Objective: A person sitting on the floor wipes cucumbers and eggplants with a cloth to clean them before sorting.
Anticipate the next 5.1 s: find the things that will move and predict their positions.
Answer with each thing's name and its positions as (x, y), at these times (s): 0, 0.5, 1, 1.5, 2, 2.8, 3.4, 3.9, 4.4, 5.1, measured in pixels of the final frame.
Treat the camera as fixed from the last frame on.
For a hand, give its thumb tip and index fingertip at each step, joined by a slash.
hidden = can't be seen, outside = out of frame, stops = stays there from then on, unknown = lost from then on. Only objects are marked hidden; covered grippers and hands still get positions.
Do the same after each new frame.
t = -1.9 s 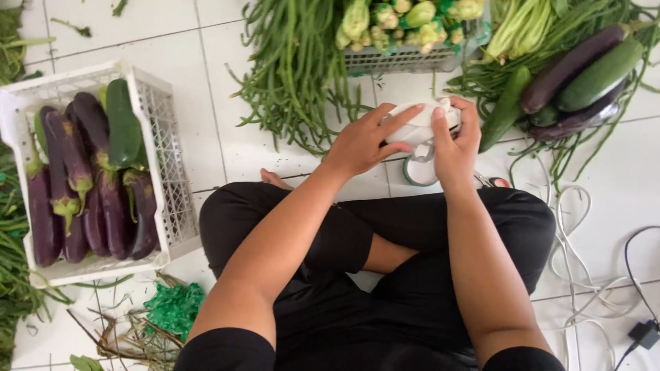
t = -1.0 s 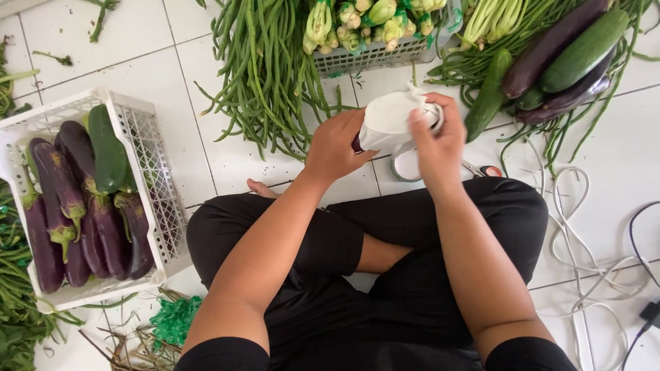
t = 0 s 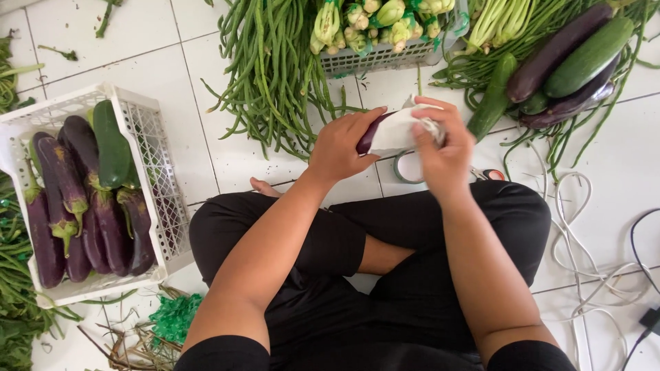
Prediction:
long purple eggplant: (369, 136) (375, 143) (376, 152) (364, 143) (406, 123) (323, 113) (403, 129) (307, 97) (351, 101) (340, 104)
white cloth: (404, 130) (412, 139) (415, 161) (416, 160) (436, 172) (380, 171) (440, 128) (356, 149) (390, 153) (374, 184)
left hand: (390, 147)/(386, 107) (389, 152)/(391, 114) (381, 154)/(397, 123) (402, 178)/(400, 132) (395, 172)/(385, 159) (373, 143)/(358, 110) (388, 155)/(396, 125) (317, 123)/(331, 100) (382, 138)/(356, 98) (380, 131)/(357, 96)
right hand: (412, 123)/(417, 110) (425, 115)/(420, 122) (418, 132)/(423, 155) (394, 175)/(401, 150) (451, 152)/(428, 145) (394, 128)/(375, 150) (448, 139)/(434, 115) (357, 172)/(361, 138) (375, 146)/(373, 134) (393, 136)/(378, 141)

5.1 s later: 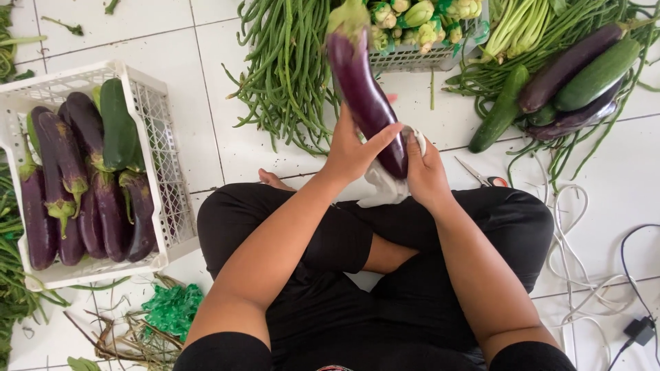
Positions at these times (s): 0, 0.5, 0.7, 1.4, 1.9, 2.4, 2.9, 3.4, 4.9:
long purple eggplant: (366, 100) (395, 111) (407, 140) (377, 106) (350, 121) (356, 116) (370, 143) (340, 274) (439, 252)
white cloth: (388, 183) (475, 122) (454, 104) (401, 163) (389, 185) (385, 182) (402, 188) (466, 278) (404, 247)
left hand: (405, 129)/(383, 93) (415, 133)/(397, 109) (420, 154)/(415, 131) (367, 137)/(377, 114) (348, 147)/(359, 102) (344, 146)/(356, 106) (360, 164)/(365, 134) (333, 291)/(345, 264) (372, 288)/(376, 265)
right hand: (412, 136)/(394, 141) (485, 148)/(497, 121) (430, 148)/(425, 115) (384, 168)/(395, 157) (382, 175)/(380, 175) (366, 183)/(381, 174) (389, 193)/(407, 182) (464, 286)/(465, 267) (424, 240)/(435, 233)

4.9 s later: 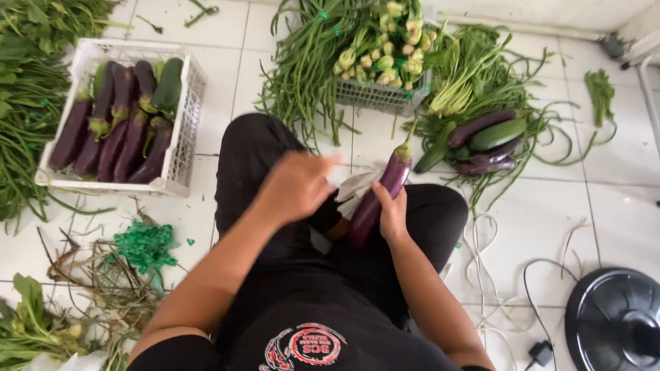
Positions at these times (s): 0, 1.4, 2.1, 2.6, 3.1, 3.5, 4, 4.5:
long purple eggplant: (379, 196) (381, 189) (372, 195) (376, 188) (386, 188) (387, 181) (367, 141) (345, 137)
white cloth: (357, 190) (365, 175) (356, 188) (359, 180) (368, 183) (369, 175) (381, 138) (377, 137)
left hand: (332, 185)/(339, 159) (114, 212)/(51, 189) (277, 205)/(252, 174) (329, 282)/(335, 288) (327, 213)/(331, 218) (341, 183)/(339, 175) (335, 141)/(345, 138) (353, 162)/(339, 121)
right hand: (370, 182)/(379, 184) (385, 171)/(381, 171) (364, 176)/(374, 179) (370, 169)/(376, 176) (389, 164)/(390, 172) (395, 163)/(390, 170) (354, 133)/(364, 132) (388, 124)/(388, 121)

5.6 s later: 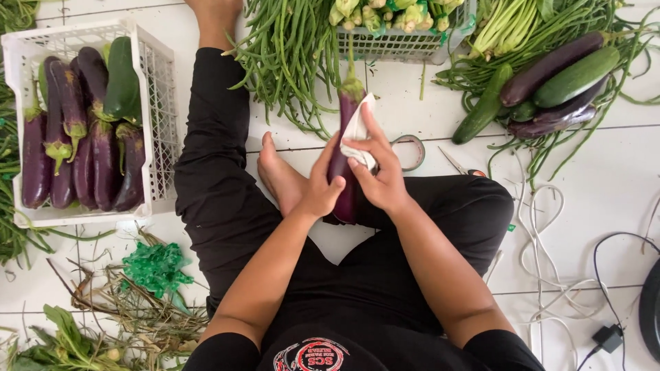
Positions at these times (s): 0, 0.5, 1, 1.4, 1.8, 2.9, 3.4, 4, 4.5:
long purple eggplant: (345, 153) (268, 120) (320, 125) (366, 153) (316, 121) (297, 91) (358, 162) (257, 123) (328, 140)
white cloth: (359, 134) (337, 165) (352, 181) (390, 145) (344, 147) (348, 148) (369, 125) (333, 176) (354, 184)
left hand: (345, 184)/(342, 132) (293, 154)/(278, 114) (339, 152)/(317, 118) (374, 172)/(362, 140) (331, 136)/(314, 110) (316, 126)/(291, 93) (358, 168)/(350, 141) (279, 169)/(278, 111) (338, 166)/(335, 146)
right hand: (349, 159)/(342, 142) (333, 177)/(327, 162) (353, 158)/(342, 170) (393, 138)/(394, 122) (349, 156)/(346, 135) (339, 186)/(338, 152) (362, 165)/(350, 153) (330, 193)/(319, 175) (348, 186)/(352, 189)

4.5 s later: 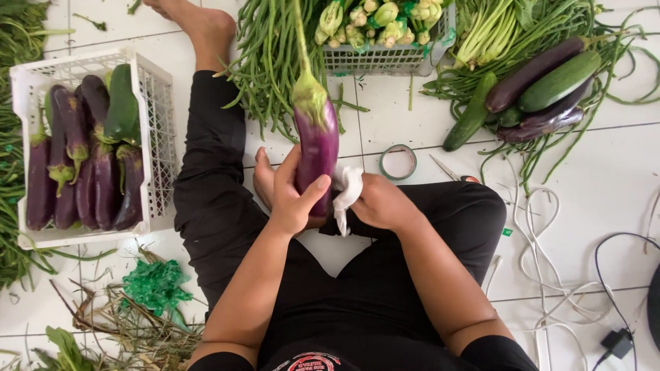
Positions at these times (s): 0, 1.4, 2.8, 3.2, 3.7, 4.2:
long purple eggplant: (317, 153) (278, 149) (254, 143) (292, 153) (296, 153) (335, 162)
white cloth: (346, 194) (322, 185) (335, 186) (368, 186) (393, 161) (349, 162)
left hand: (327, 178)/(324, 158) (275, 166)/(276, 136) (264, 152)/(236, 132) (323, 185)/(297, 136) (319, 181)/(300, 140) (344, 192)/(341, 157)
right hand: (340, 196)/(345, 199) (333, 208)/(312, 181) (333, 193)/(332, 165) (395, 168)/(372, 150) (440, 138)/(412, 131) (348, 171)/(355, 127)

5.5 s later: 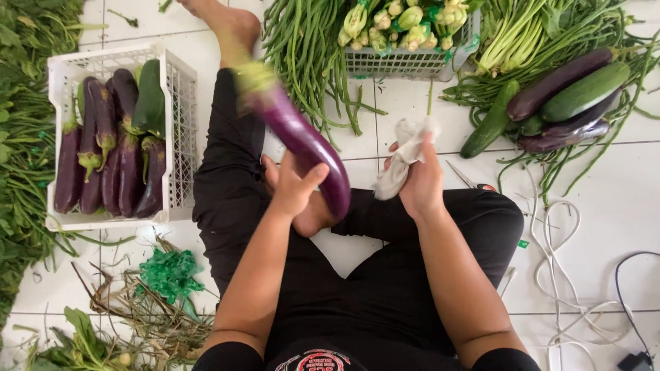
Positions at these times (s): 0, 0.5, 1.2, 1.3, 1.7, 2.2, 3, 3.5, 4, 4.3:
long purple eggplant: (304, 142) (377, 182) (370, 171) (353, 158) (274, 121) (335, 138) (298, 120) (344, 133) (373, 155) (367, 158)
white cloth: (406, 155) (408, 172) (408, 156) (381, 164) (350, 175) (370, 172) (356, 175) (369, 202) (431, 135) (388, 141)
left hand: (326, 168)/(319, 146) (382, 196)/(377, 187) (369, 184)/(366, 170) (343, 170)/(349, 152) (264, 138)/(288, 110) (351, 159)/(333, 133) (298, 144)/(269, 128) (363, 172)/(336, 128) (368, 173)/(367, 145) (367, 172)/(366, 145)
right hand: (432, 132)/(398, 143) (438, 145)/(411, 134) (395, 172)/(406, 149) (369, 182)/(373, 159) (350, 190)/(344, 172) (363, 172)/(375, 152) (348, 189)/(344, 176) (361, 163)/(353, 179) (419, 147)/(433, 128) (379, 160)/(386, 127)

